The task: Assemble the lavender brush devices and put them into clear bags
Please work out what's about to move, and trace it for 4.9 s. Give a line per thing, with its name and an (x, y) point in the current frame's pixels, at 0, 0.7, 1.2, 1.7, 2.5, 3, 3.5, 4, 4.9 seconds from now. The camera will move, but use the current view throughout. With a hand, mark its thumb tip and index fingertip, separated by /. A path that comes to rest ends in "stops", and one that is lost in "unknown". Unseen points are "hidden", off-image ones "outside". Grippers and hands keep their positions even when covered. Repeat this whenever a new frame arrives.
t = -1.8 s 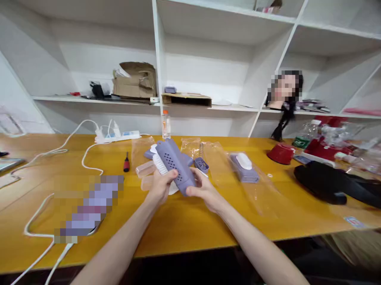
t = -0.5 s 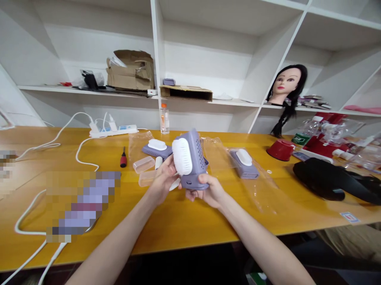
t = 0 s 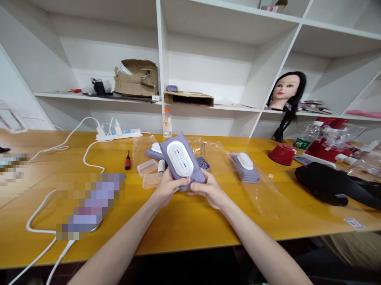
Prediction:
lavender perforated brush body: (180, 160) (178, 172) (176, 171) (176, 170) (177, 169) (178, 169) (178, 170) stops
lavender end cap with button: (193, 181) (188, 196) (185, 194) (185, 196) (187, 193) (188, 196) (185, 200) (185, 198) (186, 201)
white oval brush head: (180, 158) (182, 169) (178, 164) (181, 165) (182, 165) (180, 166) (178, 167) (176, 164) (173, 166)
left hand: (191, 180)/(183, 166) (178, 173)/(188, 168) (172, 163)/(186, 167) (176, 165)/(182, 167) (177, 166)/(184, 165) (172, 169)/(188, 166) (170, 167)/(184, 167) (167, 163)/(180, 161) (163, 163)/(186, 166)
right hand: (191, 185)/(188, 174) (186, 202)/(182, 188) (185, 200)/(183, 191) (184, 203)/(181, 194) (185, 199)/(184, 186) (184, 205)/(181, 178) (180, 213)/(176, 185) (181, 208)/(179, 188) (183, 211)/(179, 186)

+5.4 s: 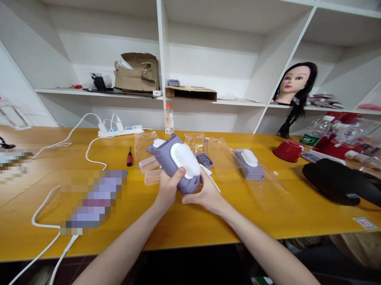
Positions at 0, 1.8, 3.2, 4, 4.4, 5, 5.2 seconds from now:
lavender perforated brush body: (175, 162) (179, 174) (179, 171) (179, 168) (180, 168) (182, 159) (179, 158)
lavender end cap with button: (190, 185) (186, 204) (188, 199) (186, 197) (186, 194) (191, 184) (188, 184)
white oval brush head: (185, 160) (187, 173) (183, 173) (178, 165) (178, 165) (170, 161) (165, 157)
left hand: (183, 166)/(178, 156) (173, 174)/(188, 165) (171, 164)/(185, 160) (163, 153)/(185, 154) (167, 153)/(189, 157) (190, 169)/(184, 158) (182, 168)/(186, 160)
right hand: (182, 200)/(189, 166) (187, 206)/(182, 195) (184, 202)/(182, 194) (180, 205)/(183, 195) (179, 201)/(185, 196) (186, 185)/(193, 173) (179, 189)/(188, 168)

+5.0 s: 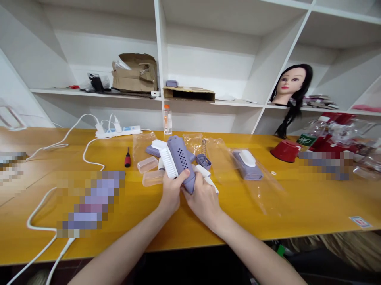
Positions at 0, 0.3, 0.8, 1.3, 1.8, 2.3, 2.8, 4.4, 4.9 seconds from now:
lavender perforated brush body: (180, 160) (177, 159) (180, 167) (175, 168) (173, 166) (151, 154) hidden (189, 165) (187, 167)
lavender end cap with button: (190, 185) (187, 185) (190, 186) (187, 187) (191, 184) (193, 190) (192, 194) (195, 201) (195, 201)
white oval brush head: (168, 162) (163, 158) (165, 165) (160, 170) (156, 168) (153, 167) hidden (203, 159) (192, 159)
left hand: (189, 170)/(182, 159) (181, 169)/(184, 160) (177, 167)/(169, 143) (173, 166)/(167, 148) (158, 157)/(160, 149) (143, 148)/(146, 146) unknown
right hand: (185, 186)/(192, 174) (178, 191)/(186, 169) (177, 199)/(187, 175) (175, 201)/(184, 175) (180, 201)/(188, 175) (184, 208)/(191, 173) (183, 211)/(189, 174) (193, 189)/(189, 164) (195, 181)/(202, 148)

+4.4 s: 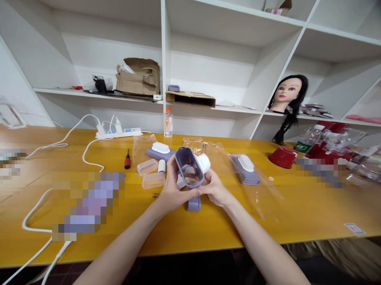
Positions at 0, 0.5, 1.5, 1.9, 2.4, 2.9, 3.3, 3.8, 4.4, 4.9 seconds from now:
lavender perforated brush body: (189, 168) (187, 171) (190, 180) (189, 181) (188, 180) (185, 169) (181, 180) (178, 177) (173, 170) (147, 156)
white oval brush head: (204, 163) (192, 163) (193, 172) (193, 174) (194, 176) (198, 159) (192, 176) (190, 175) (193, 170) (226, 193)
left hand: (197, 190)/(181, 156) (177, 168)/(178, 151) (184, 172)/(184, 162) (186, 172)/(187, 164) (180, 169)/(184, 159) (165, 158)/(186, 157) (179, 164)/(186, 164) (173, 161)/(183, 160) (164, 157)/(173, 156) (130, 150)/(143, 146)
right hand: (194, 192)/(190, 167) (195, 184)/(203, 152) (199, 193)/(197, 162) (198, 194)/(196, 163) (199, 187)/(196, 165) (198, 170)/(199, 169) (190, 181)/(193, 169) (190, 179)/(190, 170) (197, 172)/(197, 165) (227, 190)/(229, 193)

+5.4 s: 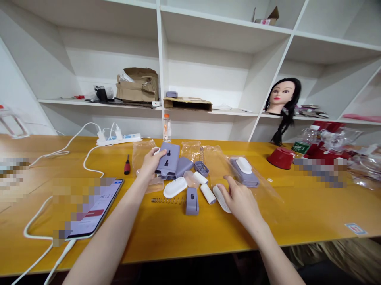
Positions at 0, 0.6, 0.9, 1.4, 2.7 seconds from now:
lavender perforated brush body: (168, 159) (165, 151) (188, 155) (192, 151) (194, 153)
left hand: (166, 151)/(163, 150) (161, 144)/(160, 143) (189, 147)/(185, 148) (196, 140)/(194, 140) (230, 220)/(236, 212)
right hand: (220, 184)/(223, 181) (225, 179)/(224, 180) (230, 181)/(227, 183) (230, 183)/(226, 186) (241, 182)/(245, 171)

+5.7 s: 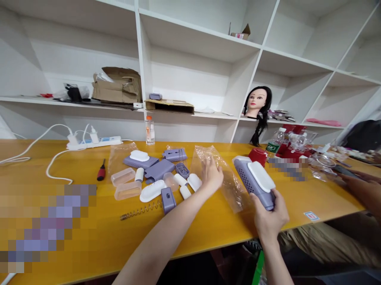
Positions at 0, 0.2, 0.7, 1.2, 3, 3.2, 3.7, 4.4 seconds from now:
lavender device with white brush: (255, 181) (248, 180) (199, 191) (164, 181) (180, 174) (171, 180) (161, 184) (154, 190)
clear plastic bag: (223, 177) (216, 174) (213, 169) stops
left hand: (227, 171)/(223, 164) (229, 186)/(228, 180) (178, 160)/(184, 165) (145, 161)/(150, 166) unknown
right hand: (252, 192)/(271, 186) (247, 190)/(263, 184) (209, 207)/(214, 180) (175, 200)/(180, 169) (188, 191)/(196, 163) (181, 197)/(187, 166) (179, 194)/(178, 181) (175, 202)/(170, 183)

